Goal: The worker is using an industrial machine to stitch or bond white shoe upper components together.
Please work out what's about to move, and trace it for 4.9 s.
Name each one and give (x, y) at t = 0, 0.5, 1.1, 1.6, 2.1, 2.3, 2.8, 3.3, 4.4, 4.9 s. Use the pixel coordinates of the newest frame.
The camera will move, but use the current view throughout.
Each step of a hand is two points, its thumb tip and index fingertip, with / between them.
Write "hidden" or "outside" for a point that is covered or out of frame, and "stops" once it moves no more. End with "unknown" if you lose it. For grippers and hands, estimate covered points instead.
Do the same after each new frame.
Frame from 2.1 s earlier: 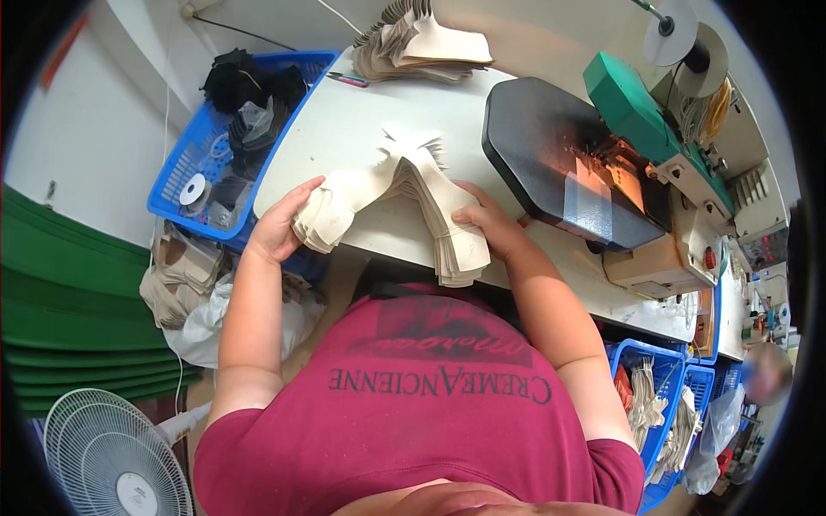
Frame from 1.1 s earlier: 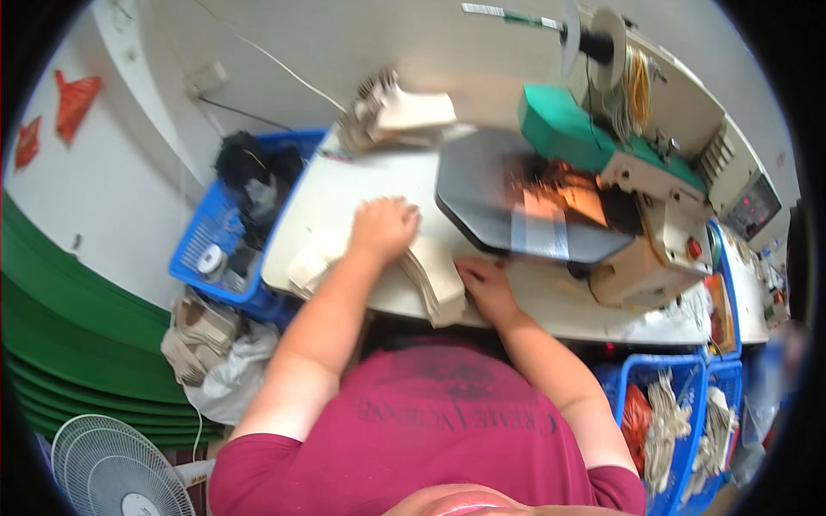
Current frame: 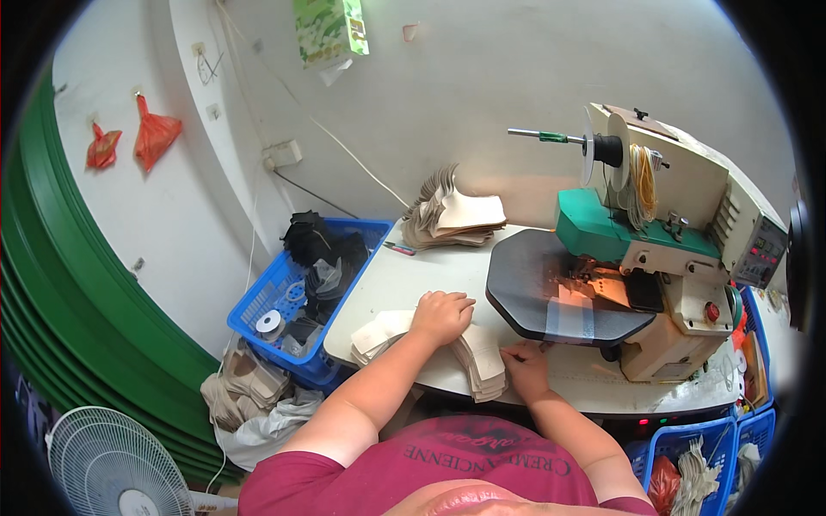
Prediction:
stack of white V-shaped shoe uppers: (449, 329) (450, 326) (452, 333) (455, 327) (454, 328) (452, 327) (453, 326) (454, 327) (438, 318) (426, 319)
white rubber band: hidden hidden hidden hidden (511, 350) (504, 358) (532, 391) (561, 407) (469, 310) (462, 317)
left hand: (469, 307)/(471, 303) (468, 304)/(470, 301) (469, 309)/(471, 307) (465, 305)/(467, 299) (465, 303)/(470, 301) (463, 299)/(466, 299) (461, 298)/(460, 305) (464, 302)/(466, 300) (414, 286)/(412, 269) (388, 340)/(376, 304)
right hand: (499, 355)/(501, 350) (499, 352)/(500, 346) (502, 358)/(501, 351) (499, 351)/(504, 351) (517, 346)/(513, 348) (513, 348)/(518, 361) (529, 419)/(550, 425) (573, 389)/(555, 393) (463, 342)/(468, 301) (455, 356)/(454, 309)

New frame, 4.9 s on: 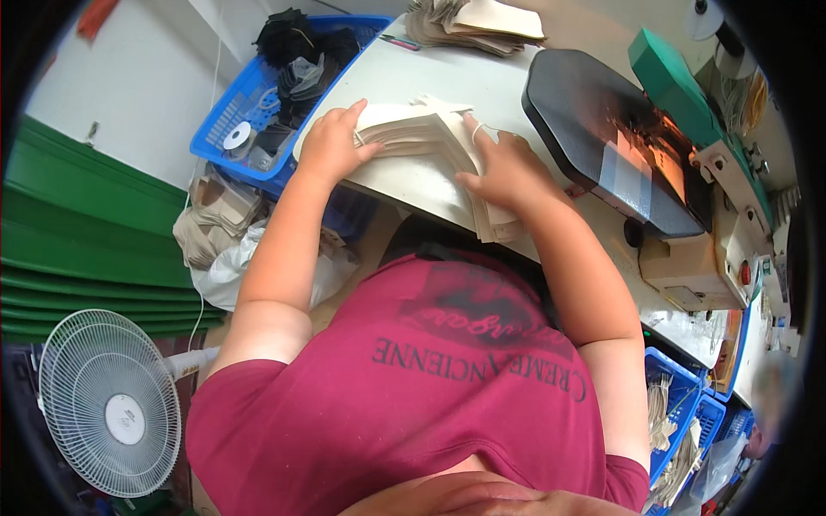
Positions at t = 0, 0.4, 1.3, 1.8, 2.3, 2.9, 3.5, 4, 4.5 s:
stack of white V-shaped shoe uppers: (429, 125) (439, 129) (457, 133) (456, 132) (450, 133) (450, 128) (448, 123) (434, 122) (434, 122)
white rubber band: (478, 130) (395, 85) (379, 111) (379, 111) (382, 107) (380, 93) (381, 79) (539, 233) (638, 305)
white rubber band: (357, 137) (363, 141) (373, 148) (374, 149) (331, 162) (272, 214) (348, 210) (495, 246) (579, 309)
left hand: (376, 147)/(363, 102) (379, 145)/(362, 103) (354, 124)/(361, 121) (343, 117)/(345, 125) (326, 170)/(294, 171) (271, 188)/(262, 213) (343, 188)/(346, 204) (505, 230)/(486, 236) (547, 310)/(556, 303)
right hand: (460, 178)/(467, 119) (398, 147)/(355, 89) (393, 159)/(368, 104) (392, 158)/(368, 105) (392, 155)/(374, 100) (389, 148)/(368, 85) (380, 150)/(344, 69) (496, 265)/(505, 216) (607, 308)/(607, 305)

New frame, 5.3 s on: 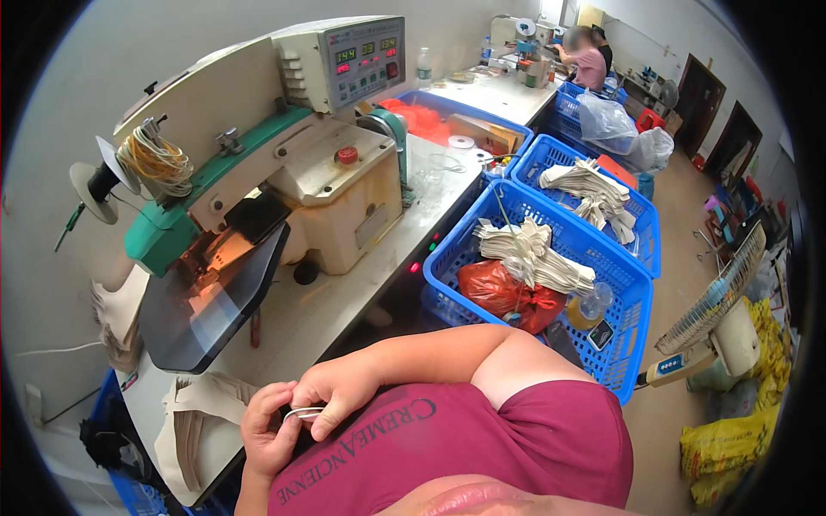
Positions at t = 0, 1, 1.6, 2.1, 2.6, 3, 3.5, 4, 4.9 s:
white rubber band: (305, 410) (279, 376) (264, 285) (178, 99) hidden hidden hidden hidden hidden
white rubber band: (305, 415) (287, 385) (268, 283) (179, 102) hidden hidden hidden hidden hidden
red thread snips: (256, 328) (256, 328) (256, 328) (256, 328) (256, 328) (256, 328) (256, 338) (301, 306) (401, 260)
left hand: (294, 416)/(285, 391) (272, 414)/(257, 398) (285, 428)/(284, 403) (291, 437)/(295, 416) (287, 442)/(291, 422) (271, 456)/(274, 437) (264, 469)/(265, 454) (283, 465)/(283, 451) (279, 453)/(282, 439)
right hand: (313, 437)/(323, 427) (293, 337)/(298, 361) (276, 298)/(265, 310) (176, 99)/(181, 110) (137, 114)/(154, 120) (121, 152)/(132, 154) (274, 356)/(262, 347) (331, 325)/(319, 321) (421, 270)/(411, 264)

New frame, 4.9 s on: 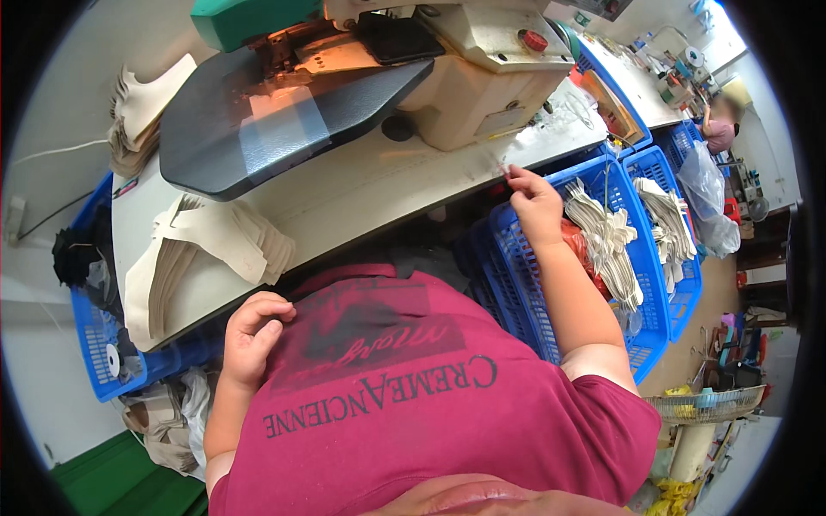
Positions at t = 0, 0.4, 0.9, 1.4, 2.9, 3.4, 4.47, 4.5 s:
red thread snips: (507, 172) (527, 149) (504, 146) (493, 152) stops
left hand: (279, 327)/(289, 311) (276, 329)/(286, 313) (274, 327)/(285, 312) (171, 320)/(170, 306) (166, 309)/(134, 291) (155, 291)/(124, 265) (147, 280)/(157, 280) (147, 280)/(157, 280)
right hand: (514, 191)/(509, 180) (526, 164)/(524, 158) (499, 156)/(502, 151) (394, 219)/(391, 211) (276, 179)/(288, 187) (237, 267)/(247, 186) (231, 254)/(252, 253) (231, 256)/(251, 254)

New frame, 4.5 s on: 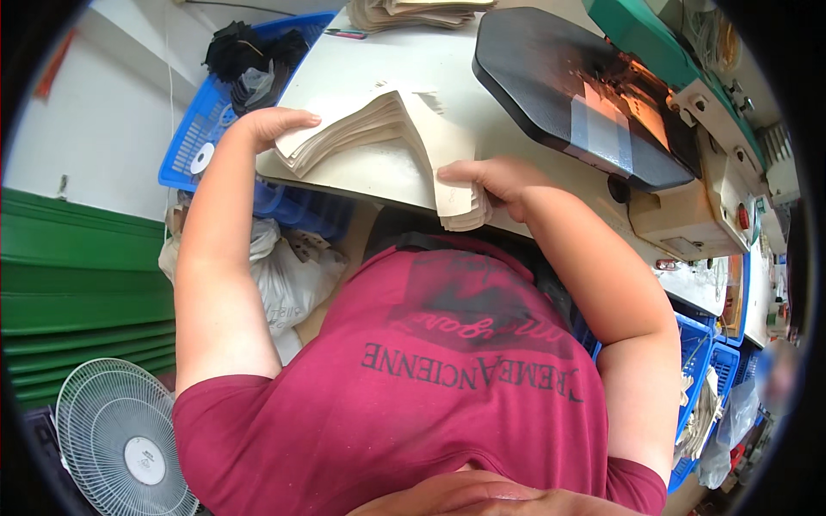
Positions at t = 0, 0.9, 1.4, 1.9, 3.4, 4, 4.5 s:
stack of white V-shaped shoe uppers: (403, 114) (405, 116) (402, 115) (402, 181) (432, 174) (439, 193) (436, 195)
left hand: (319, 119)/(319, 128) (334, 144)/(322, 140) (335, 155)/(332, 144) (324, 191)/(326, 119) (390, 117)/(381, 111) (410, 179)/(428, 162) (397, 190)/(422, 160)
right hand: (440, 169)/(448, 181) (464, 166)/(461, 177) (469, 181)/(483, 149) (497, 208)/(501, 157) (547, 226)/(527, 204) (515, 233)/(524, 189) (497, 231)/(496, 166)

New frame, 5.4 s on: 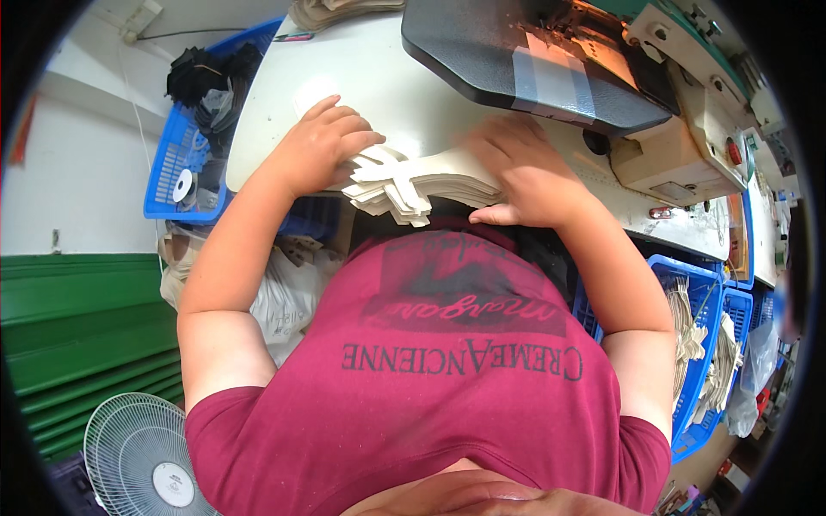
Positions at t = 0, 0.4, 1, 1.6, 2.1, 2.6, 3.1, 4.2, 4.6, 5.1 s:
stack of white V-shaped shoe uppers: (403, 175) (401, 173) (399, 174) (396, 173) (398, 175) (394, 179) (396, 178) (408, 152) (417, 133) (426, 128)
left hand: (342, 165)/(378, 137) (343, 165)/(378, 122) (324, 165)/(293, 115) (287, 113)/(299, 122) (334, 106)/(334, 123) (341, 105)/(336, 129) (354, 97)/(341, 119) (327, 92)/(316, 88) (316, 104)/(319, 90) (331, 113)/(335, 110)
right hand: (481, 213)/(466, 141) (516, 205)/(538, 139) (524, 204)/(552, 135) (557, 138)/(545, 144) (505, 126)/(507, 141) (505, 144)/(501, 148) (507, 151)/(503, 152) (514, 70)/(514, 70) (514, 63)/(513, 64) (511, 58)/(511, 60)

